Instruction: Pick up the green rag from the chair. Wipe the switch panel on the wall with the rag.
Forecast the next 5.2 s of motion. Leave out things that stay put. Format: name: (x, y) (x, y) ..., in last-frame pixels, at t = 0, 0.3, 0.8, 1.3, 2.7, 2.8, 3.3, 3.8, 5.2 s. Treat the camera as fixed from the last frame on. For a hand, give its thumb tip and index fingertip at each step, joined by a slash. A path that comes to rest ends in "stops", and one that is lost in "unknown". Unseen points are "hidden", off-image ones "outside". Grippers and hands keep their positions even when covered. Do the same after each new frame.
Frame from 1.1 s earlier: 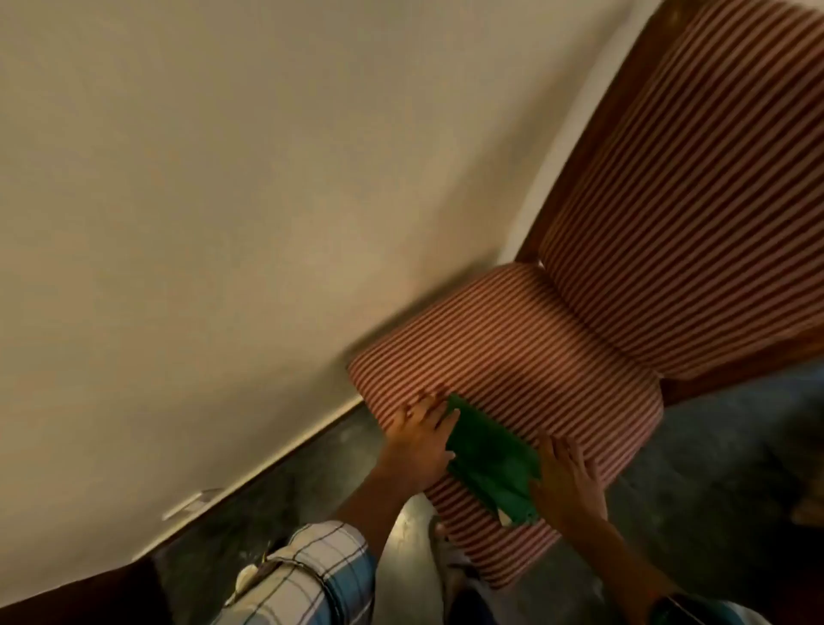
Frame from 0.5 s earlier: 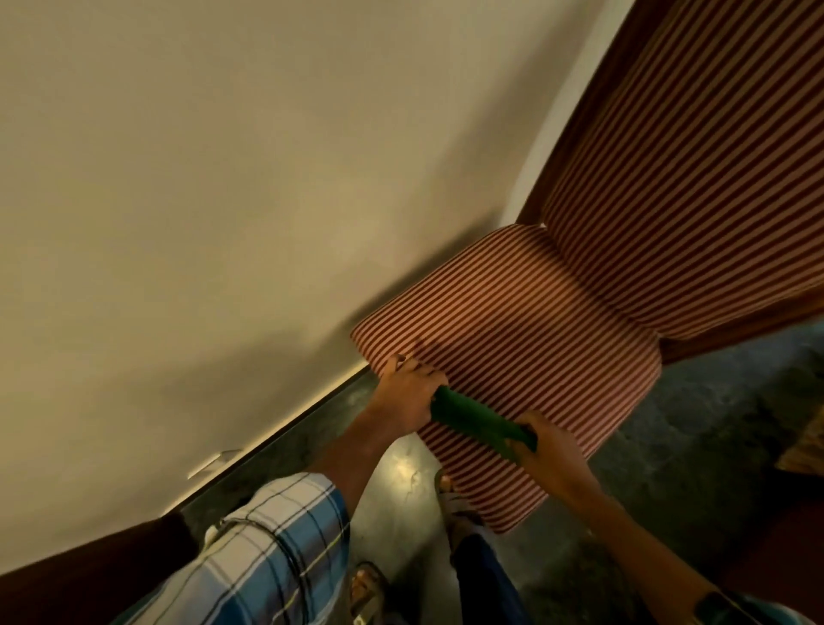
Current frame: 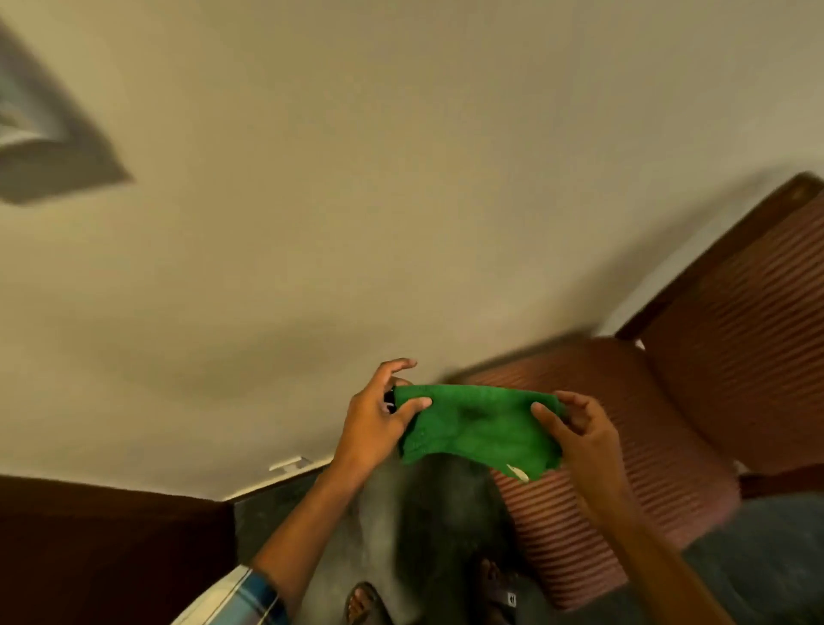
green rag: (479, 427) (283, 373) outside outside outside outside outside outside outside
left hand: (420, 401)/(411, 364) (193, 374)/(189, 357) outside outside outside outside outside unknown
right hand: (528, 409)/(546, 394) (354, 309)/(377, 291) outside outside outside outside outside outside outside

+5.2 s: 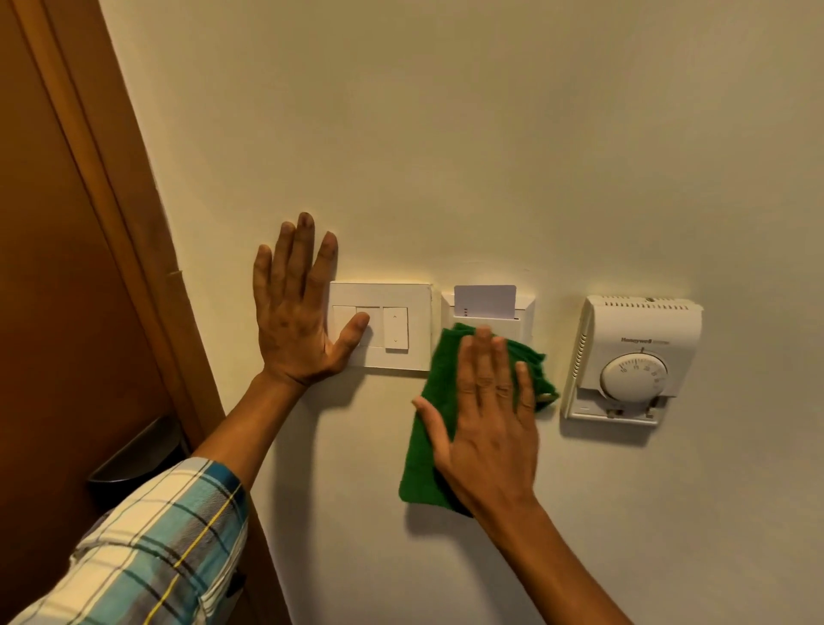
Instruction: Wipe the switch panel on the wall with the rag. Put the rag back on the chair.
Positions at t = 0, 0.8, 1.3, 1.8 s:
green rag: (463, 412) (481, 412) (493, 436) outside
left hand: (366, 304)/(326, 230) (369, 305)/(328, 228) (429, 419)/(378, 340) outside
right hand: (427, 395)/(487, 333) (499, 366)/(536, 311) (522, 407)/(537, 378) outside

